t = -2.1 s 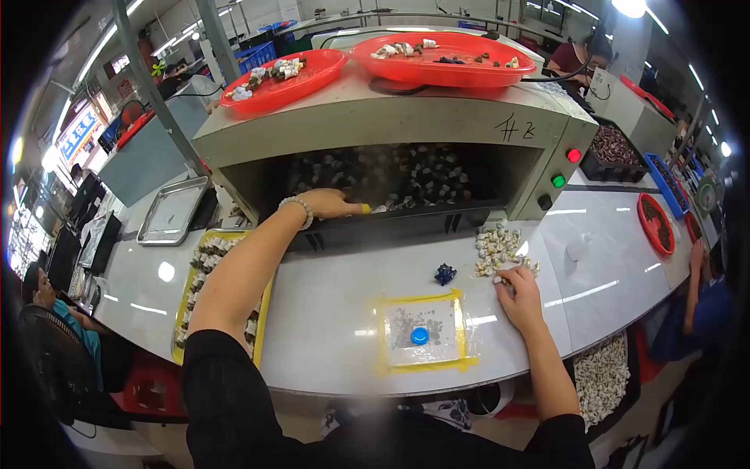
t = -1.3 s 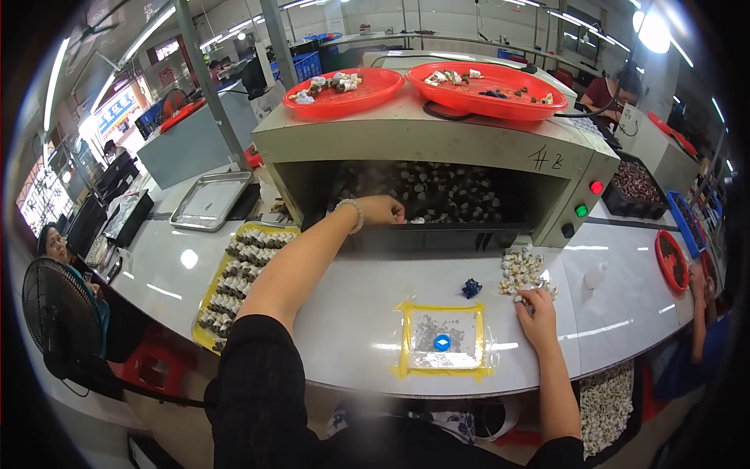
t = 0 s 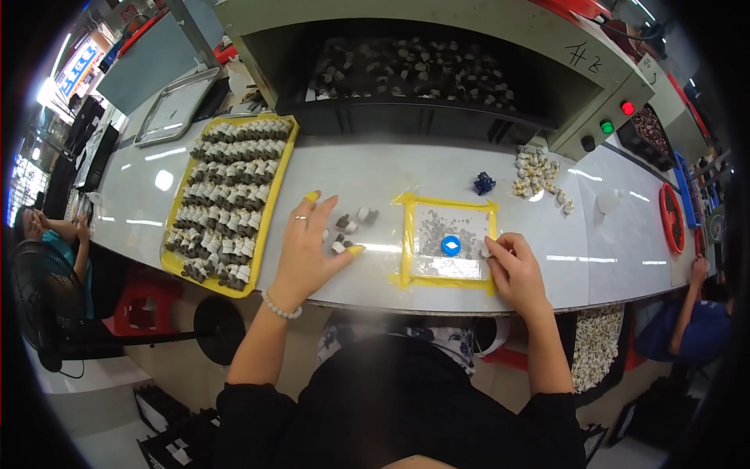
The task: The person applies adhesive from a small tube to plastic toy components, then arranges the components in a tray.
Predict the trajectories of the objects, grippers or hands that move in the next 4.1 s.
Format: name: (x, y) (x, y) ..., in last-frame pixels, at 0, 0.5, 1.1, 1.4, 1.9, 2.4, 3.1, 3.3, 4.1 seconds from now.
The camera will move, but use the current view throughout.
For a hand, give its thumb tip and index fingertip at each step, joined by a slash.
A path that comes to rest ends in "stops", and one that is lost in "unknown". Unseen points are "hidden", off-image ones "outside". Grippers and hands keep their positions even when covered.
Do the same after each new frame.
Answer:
white and olive toy body: (341, 245) (339, 250) (323, 254) (316, 257) (398, 260) (424, 257) (431, 265) (432, 266) (317, 262)
small white and yellow toy head: (486, 250) (483, 255) (467, 250) (455, 242) (457, 242) (461, 243) (443, 263) (442, 265) (337, 248)
left hand: (345, 242)/(333, 198) (337, 269)/(342, 240) (316, 266)/(320, 246) (318, 268)/(320, 250) (388, 261)/(403, 248) (418, 266)/(419, 249) (419, 271)/(423, 256) (420, 272)/(424, 259) (315, 280)/(304, 252)
right hand: (493, 260)/(490, 241) (490, 263)/(490, 248) (475, 258)/(473, 244) (462, 250)/(458, 238) (464, 248)/(462, 236) (464, 251)/(463, 234) (449, 270)/(445, 251) (445, 273)/(442, 254) (569, 209)/(570, 197)

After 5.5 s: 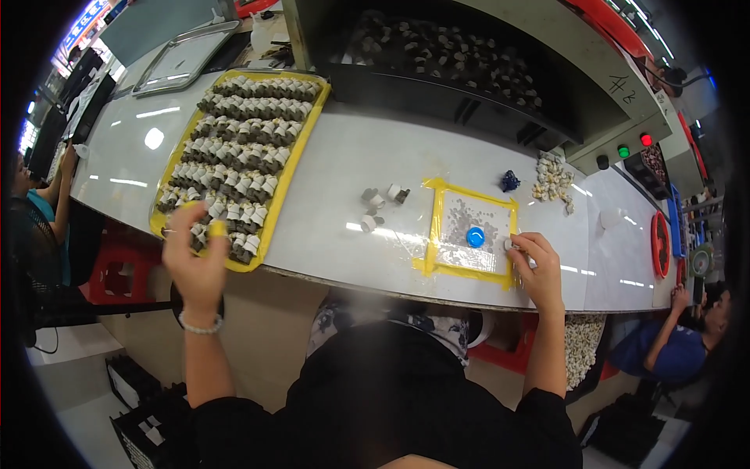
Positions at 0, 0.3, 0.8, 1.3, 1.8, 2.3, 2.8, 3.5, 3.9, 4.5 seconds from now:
white and olive toy body: (371, 222) (382, 231) (399, 247) (436, 243) (448, 248) (448, 252) (374, 244) (150, 233) (164, 227) hidden
small white and yellow toy head: (509, 244) (501, 242) (478, 236) (483, 234) (466, 246) (457, 251) (387, 235) (163, 220) (172, 216) hidden
small white and yellow toy head: hidden hidden hidden hidden hidden hidden (542, 195) (547, 206) (532, 206) (500, 241)
left hand: (211, 230)/(204, 206) (360, 239)/(382, 222) (392, 266)/(404, 246) (431, 255)/(439, 234) (434, 254)/(436, 240) (434, 257)/(438, 246) (365, 254)/(361, 232) (154, 237)/(150, 219) (159, 243)/(160, 217) (365, 219)/(375, 195)
right hand: (514, 252)/(516, 238) (507, 250)/(508, 235) (483, 244)/(479, 231) (486, 242)/(484, 227) (471, 253)/(465, 236) (461, 260)/(457, 243) (543, 201)/(545, 190) (544, 209)/(550, 202) (533, 211)/(540, 202) (504, 248)/(504, 239)

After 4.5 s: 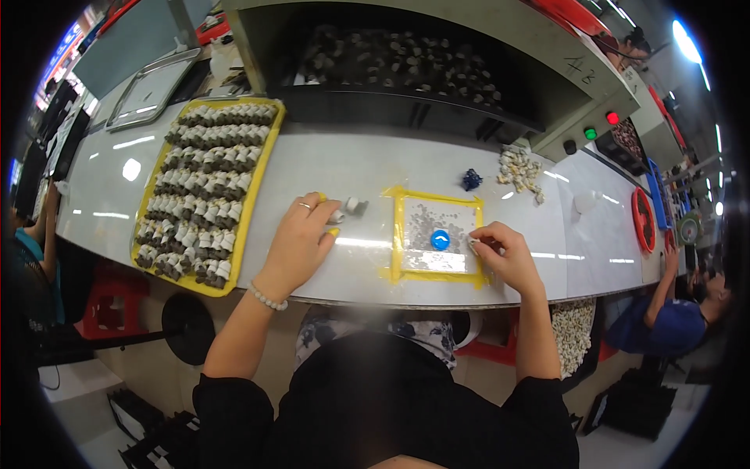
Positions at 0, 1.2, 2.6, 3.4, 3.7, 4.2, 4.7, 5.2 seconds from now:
white and olive toy body: (335, 216) (407, 243) (420, 256) (423, 262) (424, 260) (399, 262) (128, 252) (146, 251)
small white and yellow toy head: (472, 240) (446, 237) (439, 255) (432, 261) (432, 259) (417, 251) (135, 240) hidden
small white and yellow toy head: hidden hidden hidden hidden hidden (546, 196) (532, 211) (529, 213)
left hand: (332, 234)/(340, 209) (402, 254)/(404, 237) (407, 264)/(409, 248) (408, 268)/(411, 252) (409, 268)/(412, 253) (377, 278)/(378, 244) (129, 260)/(125, 246) (134, 260)/(135, 244)
right hand: (477, 247)/(476, 238) (453, 245)/(447, 231) (442, 261)/(434, 243) (437, 266)/(432, 246) (451, 257)/(445, 240) (544, 204)/(546, 192) (529, 212)/(532, 208) (527, 214)/(528, 209)

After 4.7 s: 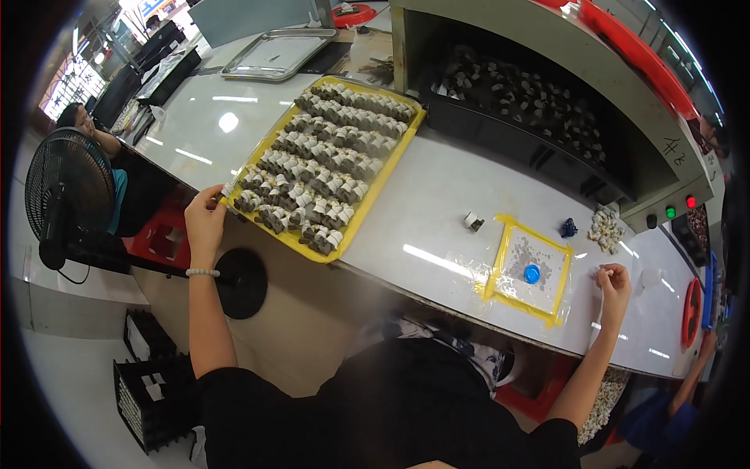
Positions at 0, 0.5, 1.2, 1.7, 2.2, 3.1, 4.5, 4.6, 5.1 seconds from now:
white and olive toy body: (223, 193) (241, 199) (242, 200) hidden hidden hidden hidden hidden hidden
white and olive toy body: (473, 222) (473, 222) (473, 222) (473, 222) (478, 236) (487, 263) (511, 291) stops
small white and yellow toy head: (605, 272) (602, 273) (598, 274) (584, 275) (547, 289) (531, 273) (515, 294) (516, 292) (523, 288)
left hand: (220, 201)/(220, 187) (225, 203)/(230, 189) (231, 201)/(236, 189) (275, 206)/(278, 180) (458, 237)/(475, 226) (480, 264)/(486, 251) (496, 296)/(501, 283) (496, 295)/(501, 283) (503, 295)/(508, 281)
right hand: (602, 272)/(605, 268) (600, 272)/(602, 268) (599, 274)/(599, 267) (582, 283)/(585, 265) (549, 298)/(552, 284) (534, 284)/(534, 271) (516, 304)/(518, 286) (517, 303)/(519, 285) (611, 257)/(619, 246)

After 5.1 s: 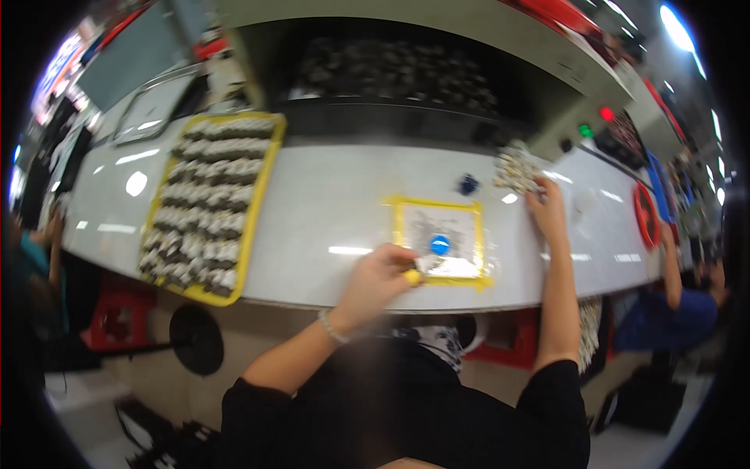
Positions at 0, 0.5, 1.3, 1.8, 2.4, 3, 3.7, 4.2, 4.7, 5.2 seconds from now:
white and olive toy body: (422, 265) (425, 272) (175, 163) hidden hidden hidden hidden hidden hidden hidden
white and olive toy body: hidden hidden hidden hidden hidden hidden hidden (341, 109) (331, 147) (331, 147)
small white and yellow toy head: hidden (507, 241) (506, 241) (491, 239) (482, 249) (483, 250) (483, 248) (477, 249) (476, 247) (482, 245)
left hand: (416, 275)/(416, 259) (405, 283)/(407, 262) (170, 167)/(170, 159) (280, 119)/(282, 93) (414, 89)/(403, 55) (420, 87)/(415, 63) (402, 85)/(401, 76) (362, 177)/(369, 166) (344, 226)/(348, 179) (338, 230)/(324, 214)
right hand: (531, 194)/(537, 180) (513, 239)/(513, 234) (509, 245)/(508, 234) (495, 245)/(499, 239) (485, 254)/(488, 245) (484, 256)/(487, 248) (486, 252)/(487, 243) (480, 257)/(483, 250) (475, 259)/(478, 245) (485, 254)/(486, 240)

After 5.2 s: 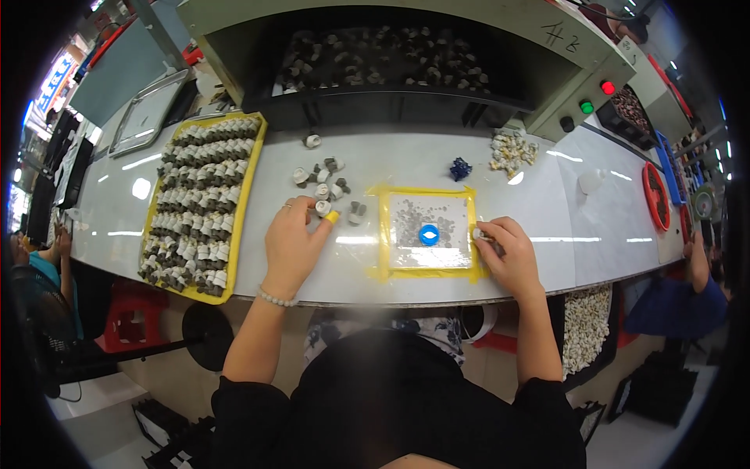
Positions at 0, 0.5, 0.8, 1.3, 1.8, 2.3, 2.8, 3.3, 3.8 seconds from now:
white and olive toy body: (322, 208) (340, 243) (367, 254) (404, 254) (410, 256) (411, 264) (294, 243) stops
white and olive toy body: (356, 213) (356, 213) (356, 213) (356, 213) (356, 213) (356, 213) (356, 213) (377, 234) (397, 255)
small white and yellow toy head: (478, 233) (435, 232) (433, 235) (436, 237) (426, 251) (422, 261) (300, 231) stops
small white and yellow toy head: hidden hidden hidden hidden hidden hidden (507, 163) (459, 240) (461, 234)
left hand: (326, 223)/(311, 209) (342, 251)/(344, 234) (368, 256)/(378, 242) (396, 259)/(395, 244) (399, 264)/(400, 248) (400, 271)/(403, 256) (286, 260)/(281, 239) (360, 228)/(360, 206) (393, 267)/(390, 241)
right hand: (481, 243)/(482, 228) (442, 239)/(438, 224) (440, 240)/(433, 227) (441, 245)/(435, 227) (429, 259)/(423, 239) (433, 268)/(425, 248) (509, 174)/(514, 161) (467, 247)/(460, 233) (462, 244)/(462, 225)

